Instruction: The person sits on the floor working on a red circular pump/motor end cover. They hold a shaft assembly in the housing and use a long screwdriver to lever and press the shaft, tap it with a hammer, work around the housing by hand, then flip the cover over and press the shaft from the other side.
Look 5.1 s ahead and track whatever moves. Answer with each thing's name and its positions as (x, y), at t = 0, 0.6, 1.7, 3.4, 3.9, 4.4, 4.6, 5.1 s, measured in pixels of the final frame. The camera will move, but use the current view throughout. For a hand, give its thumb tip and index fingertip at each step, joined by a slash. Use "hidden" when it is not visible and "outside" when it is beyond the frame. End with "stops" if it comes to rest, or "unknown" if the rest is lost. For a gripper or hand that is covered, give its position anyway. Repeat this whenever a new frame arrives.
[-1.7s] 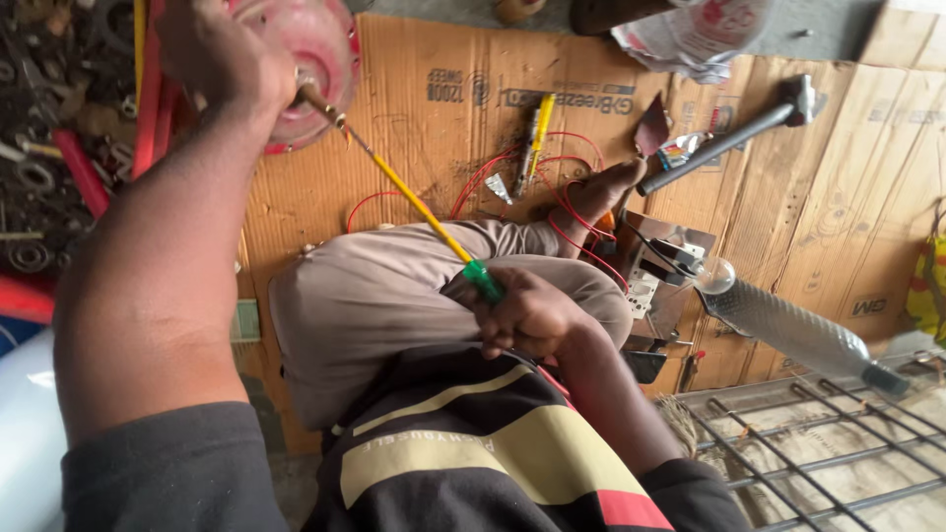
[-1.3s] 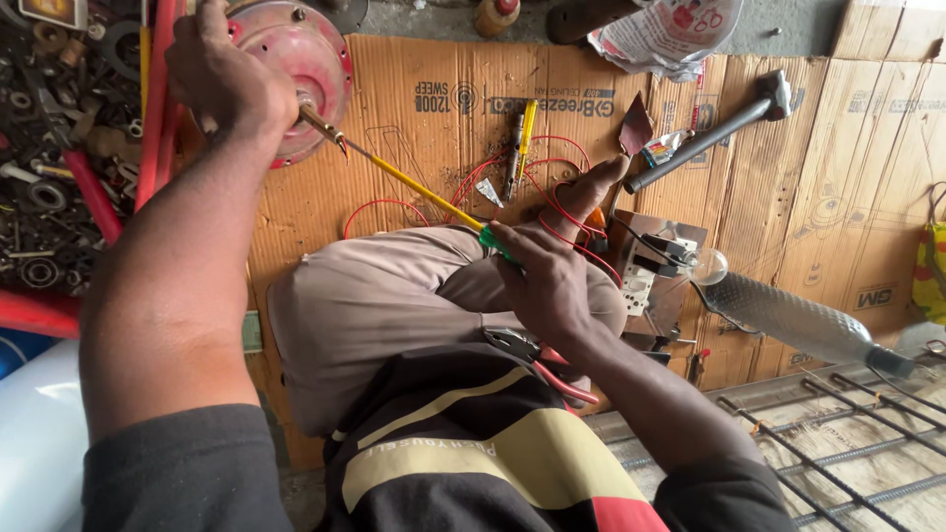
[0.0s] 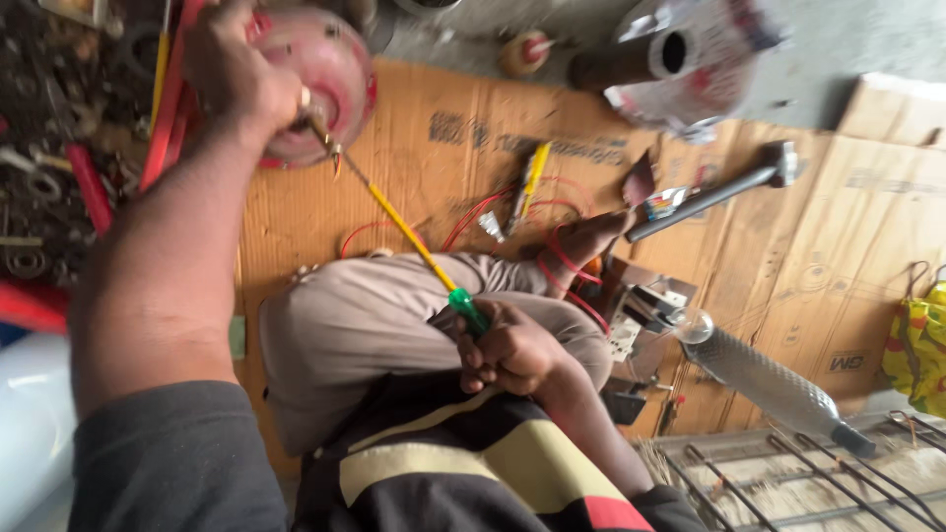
red round motor housing with shaft: hidden (306, 89) (305, 101) hidden hidden (287, 94) (322, 97) (408, 162)
long yellow screwdriver with green handle: (417, 244) (432, 244) (443, 254) (423, 261) (425, 261) (420, 240) (457, 249) (554, 236)
right hand: (474, 362)/(451, 324) (493, 317)/(487, 303) (495, 327)/(494, 304) (501, 400)/(482, 379) (501, 403)/(485, 372) (487, 347)/(470, 316) (505, 355)/(490, 330) (546, 368)/(545, 338)

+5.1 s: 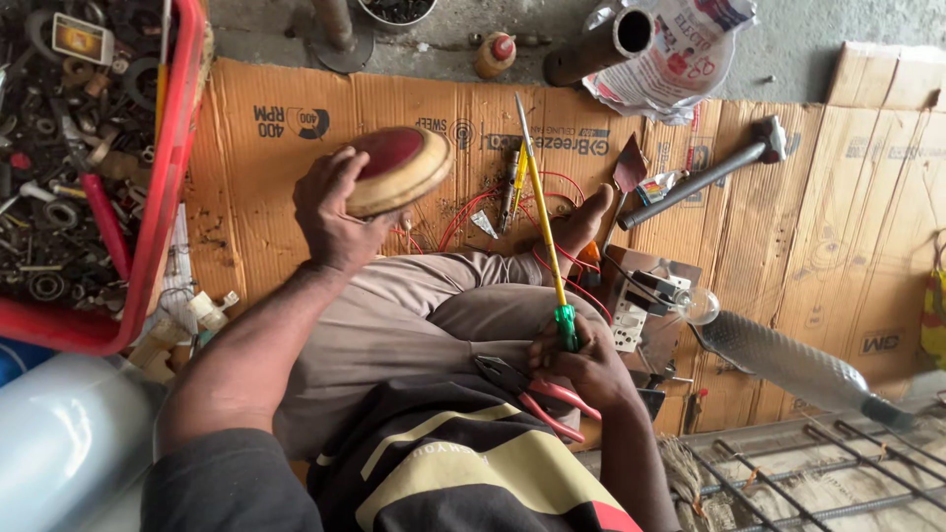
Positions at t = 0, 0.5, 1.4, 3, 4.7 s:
red round motor housing with shaft: (393, 170) (385, 114) (305, 166) hidden (325, 159)
long yellow screwdriver with green handle: (547, 233) (527, 219) (463, 264) (461, 263) (454, 258)
left hand: (416, 206)/(366, 145) (386, 165)/(352, 97) (314, 184)/(250, 118) unknown
right hand: (552, 368)/(548, 337) (536, 330)/(541, 302) (520, 337)/(517, 310) (534, 316)/(521, 301) (546, 358)/(522, 330)

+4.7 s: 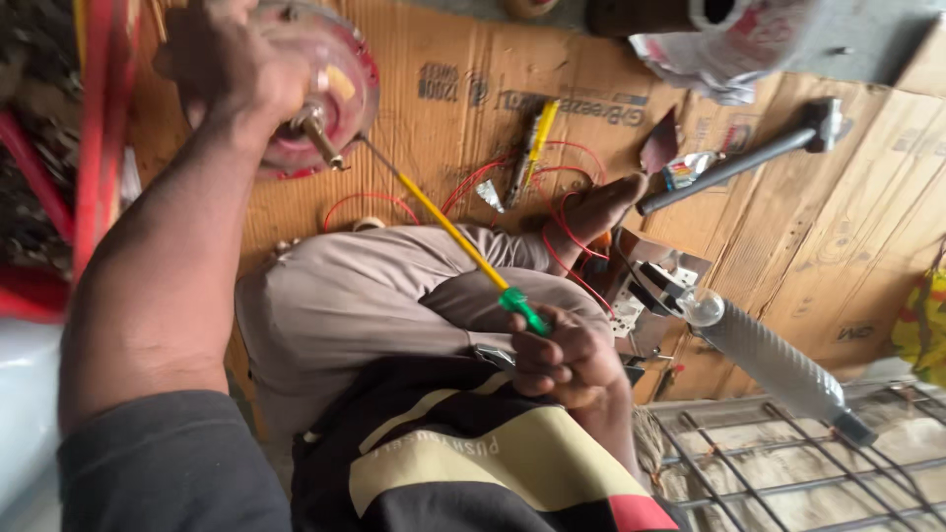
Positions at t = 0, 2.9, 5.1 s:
red round motor housing with shaft: (307, 89) (285, 78) (314, 75)
left hand: (293, 62)/outside (285, 26)/outside (324, 57)/outside
right hand: (543, 355)/(521, 322) (506, 370)/(484, 329) (498, 374)/(495, 352)

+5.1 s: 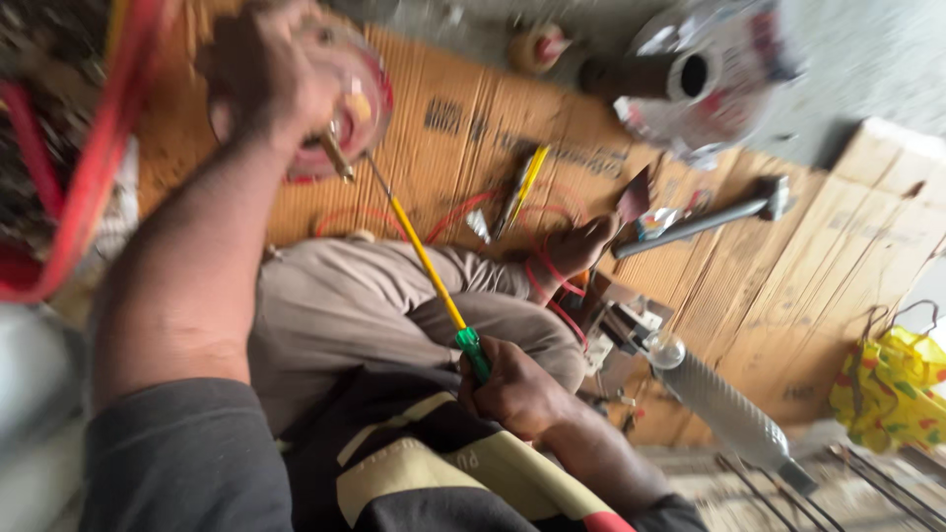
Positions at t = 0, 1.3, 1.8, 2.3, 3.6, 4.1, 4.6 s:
red round motor housing with shaft: (328, 98) (427, 127) (332, 97) (332, 94) (354, 91) (363, 102) (354, 93)
long yellow screwdriver with green handle: (429, 269) (546, 246) (468, 246) (453, 250) (465, 249) (458, 267) (450, 263)
left hand: (340, 83)/outside (408, 171)/(389, 124) (336, 95)/(290, 16) (318, 87)/outside (338, 87)/(308, 14) (331, 95)/(313, 27) (325, 84)/(316, 15)
right hand: (471, 401)/(469, 378) (528, 365)/(532, 317) (510, 334)/(508, 304) (508, 326)/(496, 305) (513, 333)/(517, 295) (517, 379)/(519, 358) (503, 385)/(486, 355)

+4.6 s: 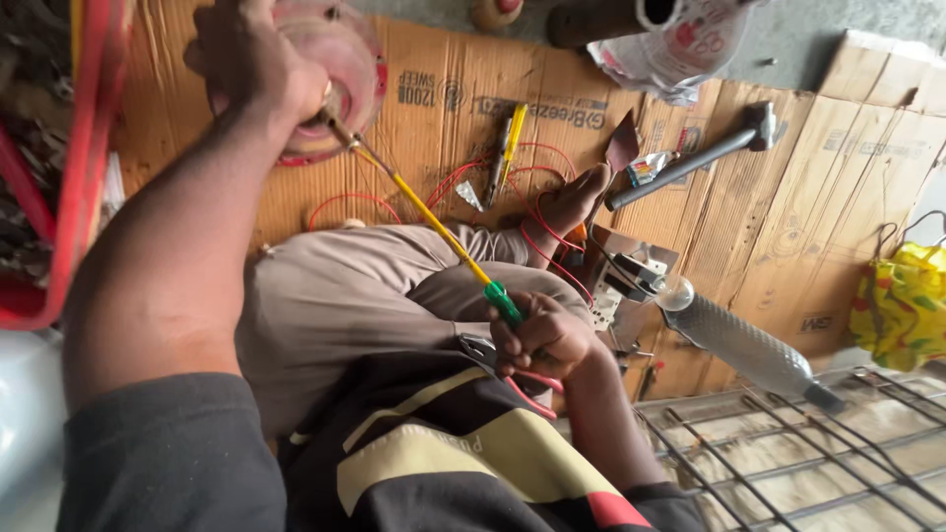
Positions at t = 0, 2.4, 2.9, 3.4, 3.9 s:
long yellow screwdriver with green handle: (443, 233) (458, 237) (458, 239) (469, 238) (467, 238)
right hand: (514, 345)/(493, 319) (513, 331)/(522, 318) (523, 328)/(521, 312) stops

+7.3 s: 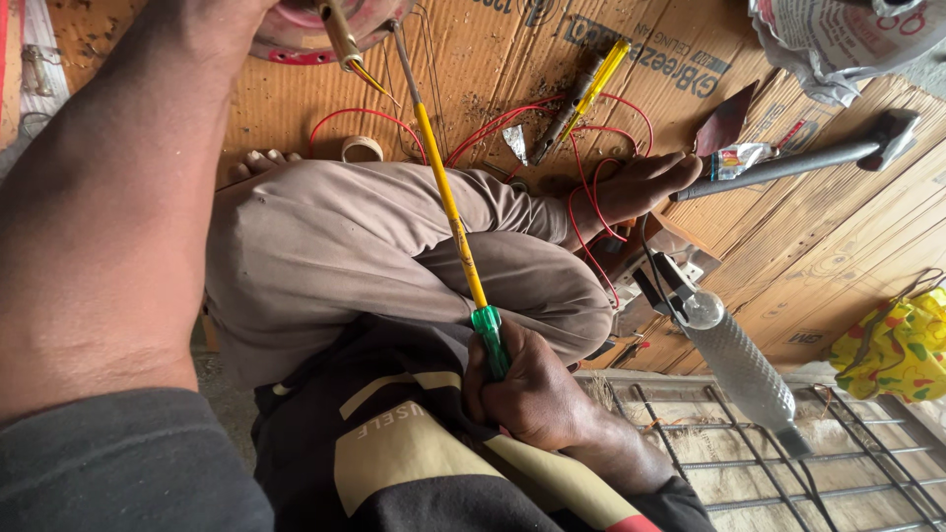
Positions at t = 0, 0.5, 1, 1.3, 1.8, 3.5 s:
long yellow screwdriver with green handle: (451, 207) (451, 207) (446, 186) (484, 141) (515, 156) (469, 196)
right hand: (484, 402)/(476, 364) (486, 418)/(477, 363) (472, 350)/(456, 300) (529, 276)/(532, 240) (545, 267)/(560, 226) (509, 360)/(510, 337)

